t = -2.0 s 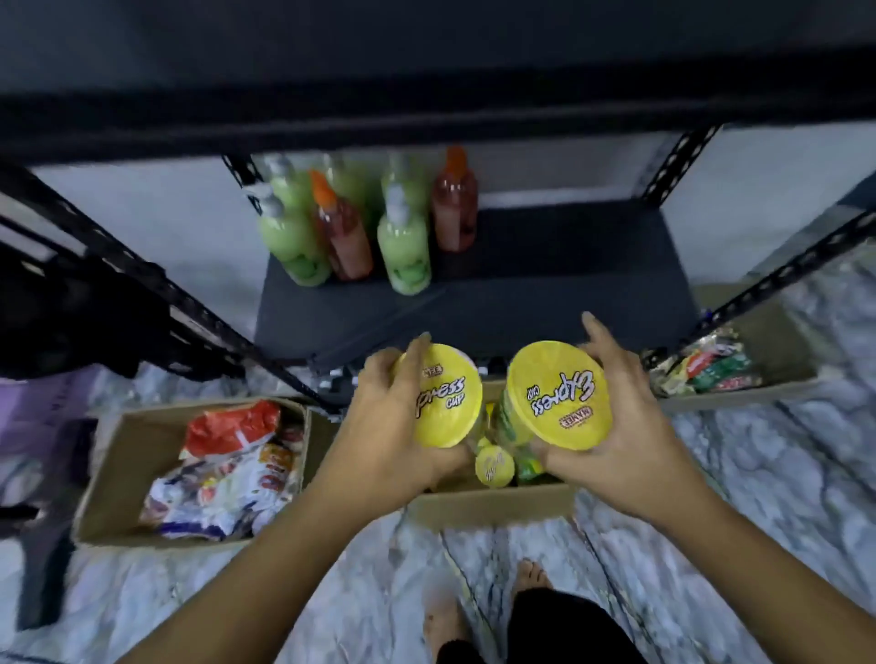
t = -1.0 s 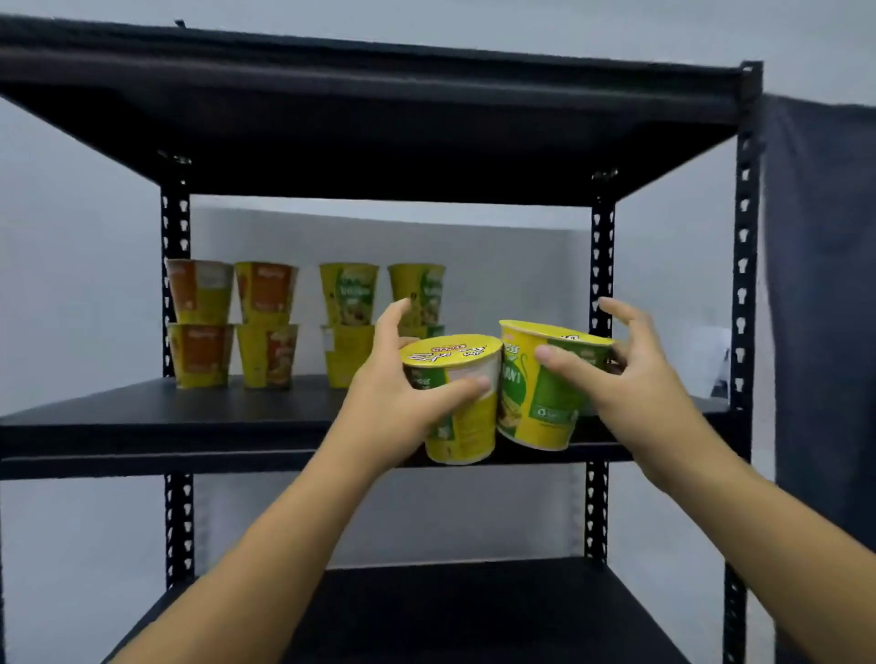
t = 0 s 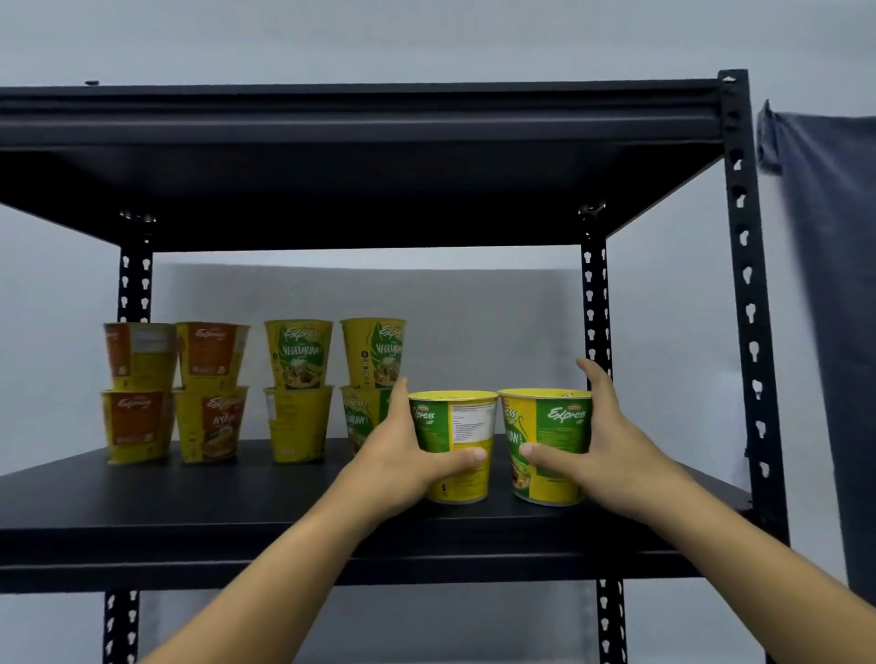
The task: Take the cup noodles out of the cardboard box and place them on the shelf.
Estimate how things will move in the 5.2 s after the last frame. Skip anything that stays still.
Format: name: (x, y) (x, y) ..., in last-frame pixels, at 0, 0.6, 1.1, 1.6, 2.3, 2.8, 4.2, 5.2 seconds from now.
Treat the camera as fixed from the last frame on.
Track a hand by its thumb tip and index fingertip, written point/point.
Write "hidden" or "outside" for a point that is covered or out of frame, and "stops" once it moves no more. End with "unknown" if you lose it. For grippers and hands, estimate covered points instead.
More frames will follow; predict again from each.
yellow-green noodle cup: (454, 445) (486, 423) (483, 418) (483, 418) (483, 418) (473, 422) hidden hidden
yellow-green noodle cup: (547, 446) (559, 423) (556, 418) (553, 417) (553, 417) (546, 418) hidden hidden
left hand: (483, 450)/(420, 369) (504, 429)/(469, 404) (494, 427)/(465, 417) (493, 421)/(457, 407) (496, 446)/(458, 437) (460, 487)/(450, 486) unknown
right hand: (521, 449)/(571, 352) (535, 429)/(586, 377) (544, 427)/(574, 404) (543, 437)/(572, 410) (544, 452)/(569, 450) (494, 482)/(524, 477) unknown

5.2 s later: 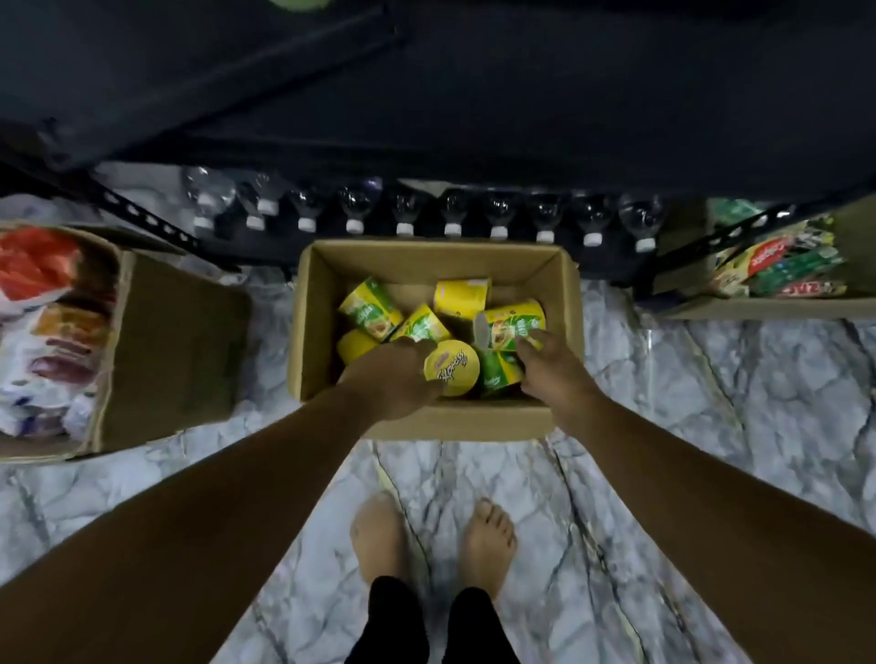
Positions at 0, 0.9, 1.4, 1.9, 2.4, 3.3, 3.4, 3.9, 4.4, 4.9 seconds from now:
yellow-green vegetarian noodle cup: (450, 367) (438, 370) (404, 350) (410, 357) (416, 340) (424, 332) (424, 336) (340, 395) hidden hidden
yellow-green vegetarian noodle cup: (512, 326) (491, 332) (462, 340) (462, 354) (475, 347) (481, 341) (482, 346) (586, 408) hidden hidden
left hand: (444, 378)/(433, 341) (423, 365)/(424, 342) (381, 342)/(391, 319) (430, 383)/(409, 320) (427, 381)/(417, 304) (436, 368)/(428, 303) (439, 376)/(424, 304) (422, 601)/(384, 254) unknown
right hand: (507, 333)/(524, 330) (474, 328)/(532, 315) (453, 374)/(475, 309) (452, 388)/(462, 323) (463, 386)/(480, 315) (465, 382)/(474, 310) (467, 389)/(477, 313) (519, 549)/(596, 245) unknown

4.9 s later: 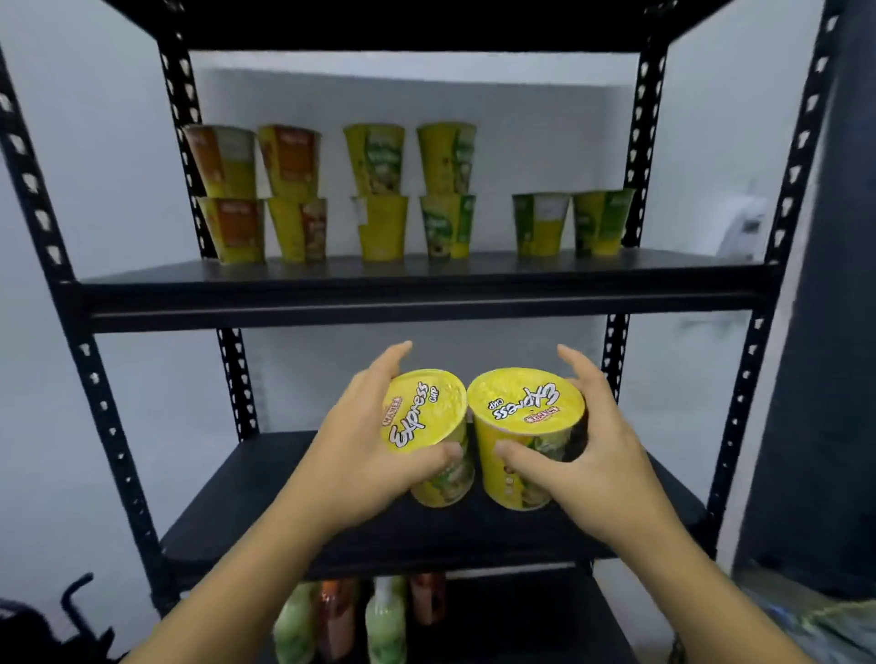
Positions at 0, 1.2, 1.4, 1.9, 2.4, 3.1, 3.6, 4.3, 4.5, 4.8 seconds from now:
yellow-green vegetarian noodle cup: (431, 435) (504, 223) (502, 223) stops
yellow-green vegetarian noodle cup: (524, 435) (568, 228) (565, 230) (574, 149) (547, 153) (542, 160) stops
left hand: (458, 461)/(414, 341) (537, 199)/(467, 165) (531, 219)/(488, 195) (525, 219)/(488, 195) (528, 215)/(489, 192) (526, 215)/(490, 192) (500, 197)/(495, 207) (395, 217)/(359, 210) (397, 216)/(361, 211) (401, 212)/(368, 207)
right hand: (501, 455)/(562, 347) (558, 219)/(604, 170) (558, 237)/(601, 177) (555, 157)/(614, 96) (533, 159)/(569, 125) (539, 163)/(590, 109) (498, 232)/(521, 183) (493, 235)/(513, 189) stops

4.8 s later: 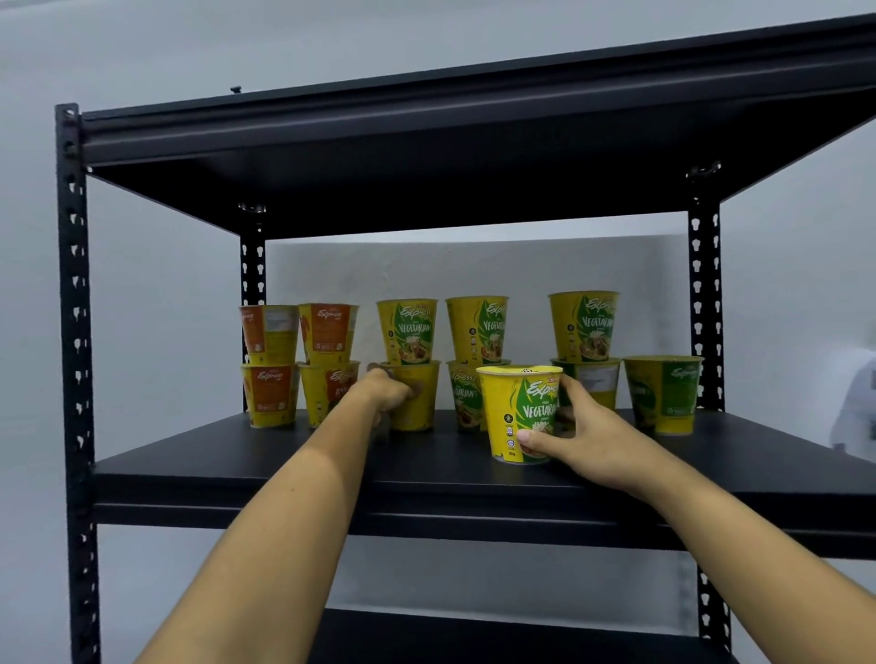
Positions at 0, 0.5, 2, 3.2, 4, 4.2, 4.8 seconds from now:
yellow-green vegetarian noodle cup: (520, 413) (522, 414) (249, 422) (210, 412) stops
left hand: (423, 385)/(394, 375) (427, 393)/(406, 379) (253, 417)/(246, 389) (221, 420)/(212, 389) (207, 445)/(202, 448) (226, 457)/(227, 474) (236, 620)/(272, 567)
right hand: (513, 431)/(545, 366) (515, 431)/(548, 367) (280, 459)/(289, 431) (267, 454)/(286, 445) (270, 455)/(288, 451) (260, 459)/(280, 463) outside/(280, 576)

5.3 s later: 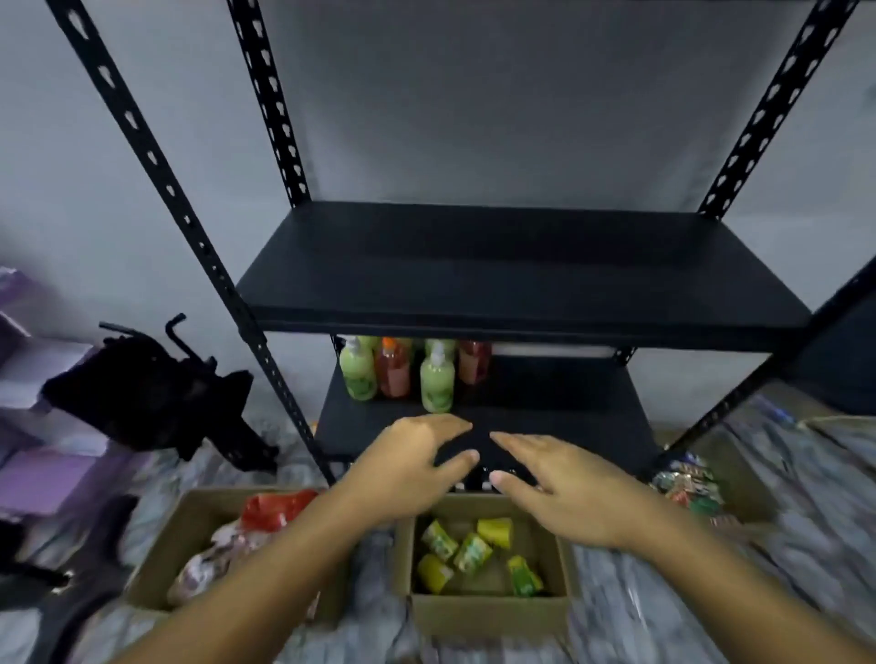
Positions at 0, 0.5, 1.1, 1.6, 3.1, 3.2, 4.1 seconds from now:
yellow-green vegetarian noodle cup: (472, 553) (472, 553) (472, 553) (472, 553) (480, 583) (481, 584) (477, 565)
left hand: (477, 448)/(472, 415) (506, 623)/(485, 597) (484, 576)/(475, 565) (484, 560)/(475, 544) (485, 606)/(480, 551) (486, 609)/(482, 556) (489, 586)/(476, 547)
right hand: (491, 473)/(488, 423) (552, 635)/(560, 611) (532, 584)/(537, 573) (517, 582)/(524, 572) (504, 602)/(509, 559) (504, 605)/(505, 563) (502, 592)/(501, 549)

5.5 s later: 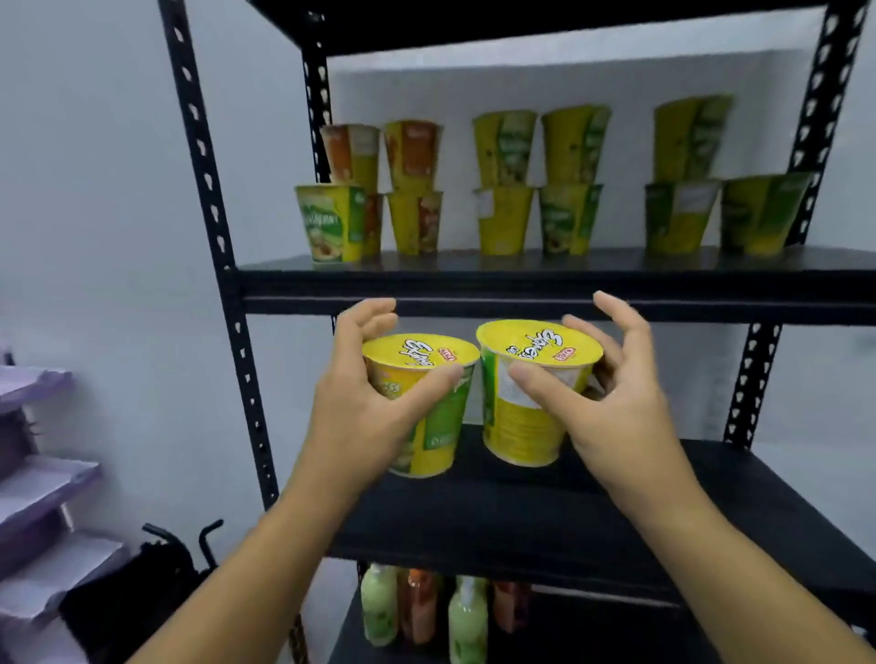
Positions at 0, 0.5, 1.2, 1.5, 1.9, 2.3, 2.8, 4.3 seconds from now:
yellow-green vegetarian noodle cup: (420, 403) (429, 220) (422, 220) (413, 220) (409, 219) (405, 218) (405, 211) (405, 211)
yellow-green noodle cup: (534, 392) (539, 205) (523, 214) (520, 217) (522, 215) (522, 216) (519, 215) (501, 216)
left hand: (460, 376)/(397, 305) (466, 152)/(401, 114) (451, 228)/(379, 162) (434, 231)/(396, 209) (428, 229)/(397, 229) (419, 229)/(393, 231) (484, 226)/(483, 225) (483, 247)/(476, 269)
right hand: (521, 374)/(599, 289) (530, 139)/(568, 117) (500, 217)/(553, 145) (499, 234)/(560, 150) (500, 229)/(559, 151) (500, 231)/(531, 183) (512, 244)/(530, 199) (494, 232)/(520, 243)

